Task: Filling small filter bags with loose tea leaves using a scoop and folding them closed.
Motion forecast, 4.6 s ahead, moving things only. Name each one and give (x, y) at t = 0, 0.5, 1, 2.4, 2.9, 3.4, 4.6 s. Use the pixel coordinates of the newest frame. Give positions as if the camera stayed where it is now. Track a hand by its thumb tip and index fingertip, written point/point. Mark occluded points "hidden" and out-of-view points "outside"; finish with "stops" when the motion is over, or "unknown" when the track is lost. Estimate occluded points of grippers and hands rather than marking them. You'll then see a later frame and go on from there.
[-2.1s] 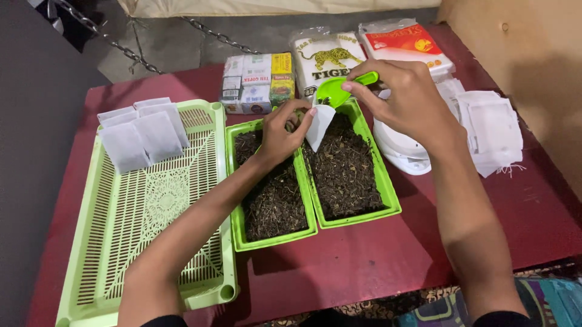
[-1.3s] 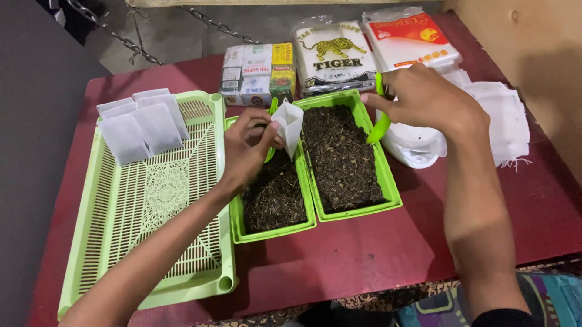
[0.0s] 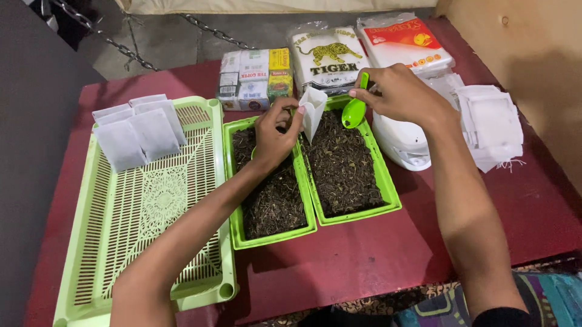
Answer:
green plastic scoop: (357, 104) (353, 108) (363, 94) (360, 69) (353, 95) (346, 106) (352, 105)
right hand: (357, 97)/(365, 98) (351, 97)/(354, 101) (364, 73)/(373, 83) (364, 58)/(367, 57) (354, 87)/(354, 89) (346, 108)/(342, 106) (356, 96)/(352, 102)

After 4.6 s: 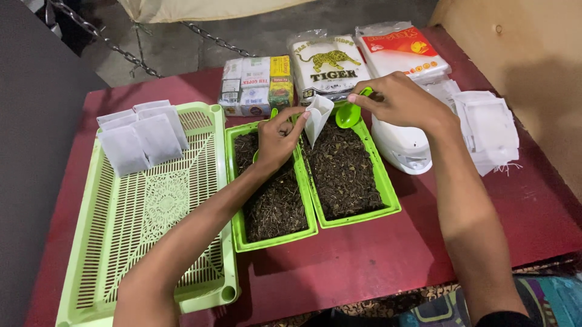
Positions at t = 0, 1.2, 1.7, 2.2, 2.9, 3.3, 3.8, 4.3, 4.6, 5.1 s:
green plastic scoop: (352, 110) (354, 112) (353, 111) (356, 110) (369, 74) (362, 78) (350, 80) (373, 111) (373, 154) (349, 140)
right hand: (355, 101)/(352, 107) (356, 95)/(355, 107) (354, 92)/(355, 106) (360, 87)/(362, 99) (382, 45)/(378, 62) (370, 51)/(366, 70) (358, 62)/(359, 68) (363, 87)/(376, 107) (349, 135)/(372, 145) (333, 123)/(345, 131)

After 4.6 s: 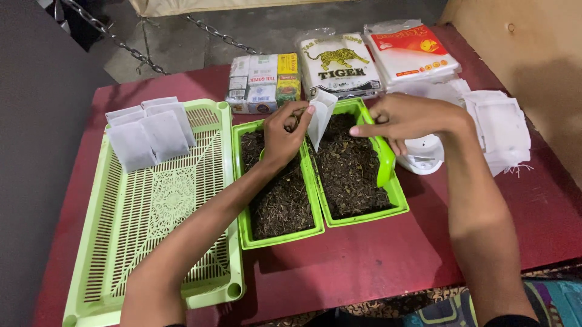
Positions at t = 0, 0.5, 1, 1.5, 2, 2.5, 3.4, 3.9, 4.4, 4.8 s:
green plastic scoop: (382, 153) (358, 138) (358, 127) (350, 155) (343, 164) (335, 142) (334, 122) (337, 114) (333, 120) (332, 120)
white filter bag: (321, 116) (320, 117) (320, 116) (318, 114) (318, 114) (315, 110) (306, 101) stops
left hand: (310, 109)/(312, 104) (312, 110)/(312, 105) (311, 109)/(312, 105) (309, 107)/(309, 103) (307, 106)/(307, 102) (301, 102)/(305, 101) (288, 98)/(293, 94) stops
right hand: (358, 134)/(380, 144) (342, 121)/(353, 130) (347, 104)/(357, 119) (346, 139)/(327, 130) (347, 152)/(331, 150) (340, 130)/(328, 126) (344, 110)/(335, 105) (349, 100)/(340, 94) (342, 106)/(333, 102) (343, 106)/(333, 100)

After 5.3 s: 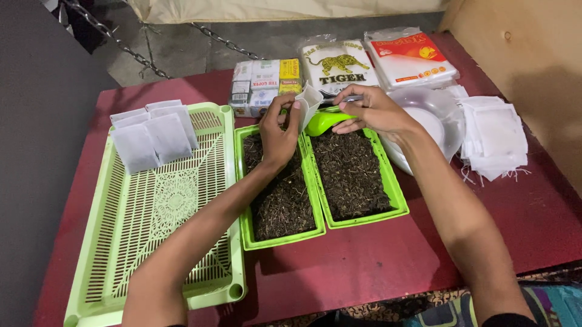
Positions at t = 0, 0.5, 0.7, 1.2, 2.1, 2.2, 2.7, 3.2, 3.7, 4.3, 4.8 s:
green plastic scoop: (330, 121) (331, 131) (340, 125) (354, 130) (347, 127) (348, 122) (344, 168) (342, 145) (340, 134) (358, 124) (363, 98)
left hand: (293, 101)/(296, 98) (294, 101)/(298, 99) (293, 101)/(298, 98) (294, 103)/(300, 101) (300, 106)/(303, 103) (301, 107)/(304, 104) (300, 107)/(304, 104) (303, 107)/(304, 105) (300, 107)/(305, 105) (302, 108)/(305, 106) (306, 109)/(308, 108)
right hand: (340, 108)/(332, 102) (337, 118)/(329, 114) (351, 112)/(342, 106) (358, 127)/(352, 120) (350, 127)/(340, 120) (350, 120)/(341, 115) (350, 177)/(335, 168) (344, 150)/(335, 141) (340, 137)/(333, 128) (363, 122)/(356, 122) (372, 108)/(362, 97)

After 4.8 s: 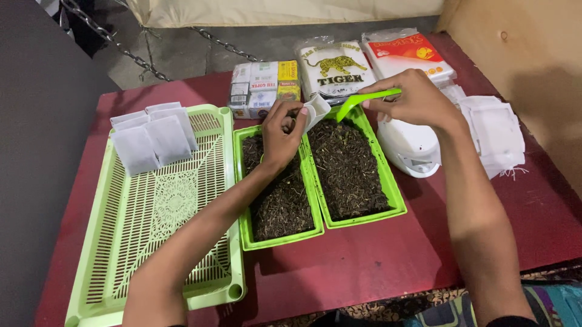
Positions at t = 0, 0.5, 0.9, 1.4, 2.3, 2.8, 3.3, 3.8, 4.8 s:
green plastic scoop: (360, 99) (362, 97) (350, 101) (345, 108) (345, 112) (345, 113) (372, 83) (358, 76) (370, 94)
white filter bag: (316, 110) (316, 109) (315, 109) (315, 118) stops
right hand: (369, 109)/(359, 98) (363, 87)/(369, 88) (358, 98)/(357, 94) (354, 107)/(360, 109) (354, 111)/(353, 111) (350, 109)/(348, 109) (376, 71)/(398, 83) (365, 63)/(370, 70) (374, 81)/(398, 95)

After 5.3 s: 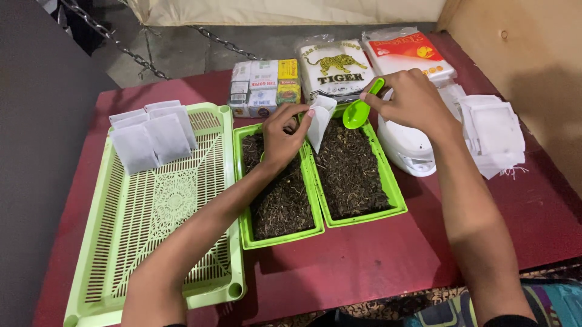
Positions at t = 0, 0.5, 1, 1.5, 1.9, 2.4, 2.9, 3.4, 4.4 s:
green plastic scoop: (362, 106) (358, 111) (358, 112) (360, 118) (360, 115) (359, 114) (354, 111) (356, 116) (361, 118)
right hand: (373, 98)/(370, 98) (366, 106)/(361, 105) (363, 108)/(362, 108) (364, 113)/(365, 115) (364, 110)/(363, 112) (361, 106)/(364, 110) (361, 110)/(355, 105) (359, 111)/(359, 112) (367, 113)/(364, 113)

